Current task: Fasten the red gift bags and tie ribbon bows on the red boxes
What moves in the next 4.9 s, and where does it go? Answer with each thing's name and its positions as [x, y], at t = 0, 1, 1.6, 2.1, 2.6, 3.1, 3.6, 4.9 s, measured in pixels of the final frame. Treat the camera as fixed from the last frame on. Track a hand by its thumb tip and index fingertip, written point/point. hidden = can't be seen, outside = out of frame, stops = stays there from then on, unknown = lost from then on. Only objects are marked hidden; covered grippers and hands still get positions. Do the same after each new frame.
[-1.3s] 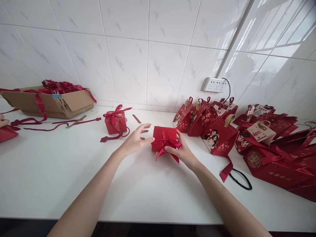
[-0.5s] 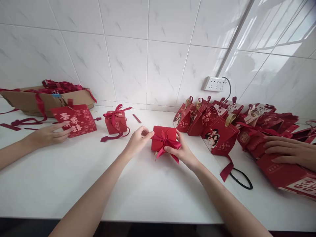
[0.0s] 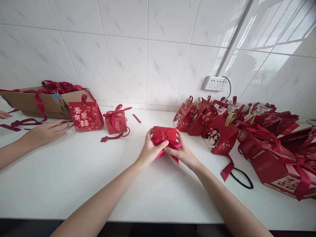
red gift box with ribbon bow and gold handle: [164, 138] [164, 139] [164, 139] [164, 139] [171, 131] [169, 132] [170, 133] [160, 140]
left hand: [167, 140]/[156, 127] [166, 139]/[156, 128] [166, 140]/[157, 128] [167, 142]/[158, 128] [159, 135]/[157, 134] [168, 142]/[168, 148] [155, 136]/[153, 142] [160, 135]/[153, 128]
right hand: [164, 148]/[172, 126] [174, 140]/[179, 147] [180, 140]/[178, 141] [171, 158]/[174, 126] [172, 145]/[183, 123] [170, 146]/[182, 123] [173, 145]/[180, 124] [172, 148]/[177, 151]

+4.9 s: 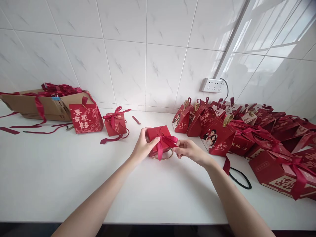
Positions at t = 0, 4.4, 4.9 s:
red gift box with ribbon bow and gold handle: [159, 142] outside hidden
right hand: [171, 149]/[176, 152] outside [202, 162]/[198, 156]

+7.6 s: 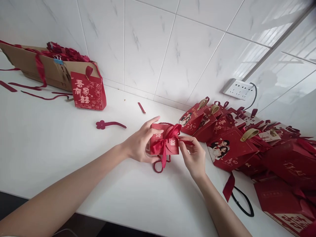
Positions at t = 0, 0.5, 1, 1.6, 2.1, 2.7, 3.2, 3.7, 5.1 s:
red gift box with ribbon and red cord handles: [164, 141] [160, 139] [160, 139] [165, 153] [162, 150] [163, 149] [163, 148] [169, 153] [163, 147]
left hand: [158, 158]/[165, 134] [161, 152]/[169, 129] [160, 151]/[167, 133] [160, 142]/[172, 132] [139, 108]/[148, 122] [120, 105]/[121, 115] [124, 107]/[142, 126] [169, 149]/[175, 144] [155, 132]/[155, 130]
right hand: [179, 142]/[180, 140] [182, 147]/[185, 155] [233, 140]/[233, 154] [169, 158]/[178, 145] [174, 155]/[183, 157] [193, 138]/[201, 152] [204, 150]/[198, 160] [178, 187]/[158, 173] [187, 142]/[190, 149]

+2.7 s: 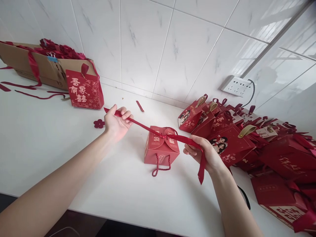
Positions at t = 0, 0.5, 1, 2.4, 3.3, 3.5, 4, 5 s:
red gift box with ribbon and red cord handles: [161, 147] [161, 146] [167, 151] [162, 145] [161, 146] [161, 146] [170, 149] [172, 152]
left hand: [117, 104]/[119, 114] [121, 105]/[141, 125] [167, 147]/[174, 142] [153, 130]/[153, 128] [128, 124]/[135, 120] [131, 114]/[135, 112] [162, 142]/[155, 145] [165, 140]/[159, 144]
right hand: [191, 136]/[199, 149] [202, 147]/[196, 157] [176, 184]/[157, 171] [186, 140]/[189, 146] [181, 140]/[184, 152] [183, 144]/[185, 152] [187, 139]/[182, 140] [178, 137]/[179, 135]

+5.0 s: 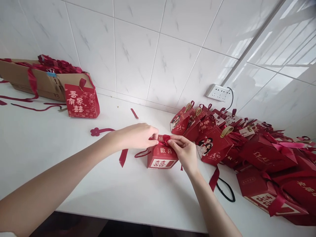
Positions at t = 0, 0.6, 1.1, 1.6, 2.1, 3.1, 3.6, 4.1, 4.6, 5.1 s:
left hand: [156, 143]/[151, 147] [169, 138]/[169, 145] [172, 133]/[169, 133] [166, 139]/[169, 139] [168, 141]/[166, 146] [167, 139]/[168, 148] [165, 136]/[164, 147] [161, 140]/[155, 147] [157, 142]/[151, 149] [158, 141]/[152, 146]
right hand: [168, 139]/[169, 138] [170, 142]/[166, 142] [168, 141]/[167, 144] [171, 139]/[169, 141] [172, 141]/[170, 142] [170, 146]/[170, 146] [172, 144]/[172, 147] [175, 142]/[173, 150] [177, 144]/[174, 151] [177, 144]/[175, 150]

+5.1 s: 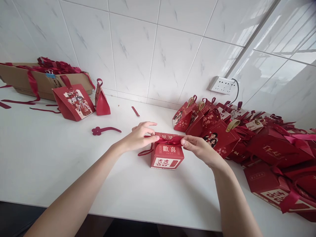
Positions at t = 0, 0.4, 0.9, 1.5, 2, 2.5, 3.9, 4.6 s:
red gift box with ribbon and red cord handles: [167, 151] [167, 151] [167, 151] [168, 152] [168, 152] [171, 161] [168, 136] [164, 139]
left hand: [160, 137]/[154, 144] [160, 138]/[154, 143] [159, 140]/[154, 145] [158, 141]/[152, 147] [158, 134]/[156, 137] [159, 137]/[158, 133] [163, 147]/[157, 120] [166, 141]/[154, 120]
right hand: [179, 141]/[178, 146] [180, 141]/[180, 142] [183, 146]/[180, 149] [186, 147]/[184, 150] [188, 132]/[178, 133] [180, 143]/[176, 137] [171, 150]/[177, 124] [171, 153]/[173, 125]

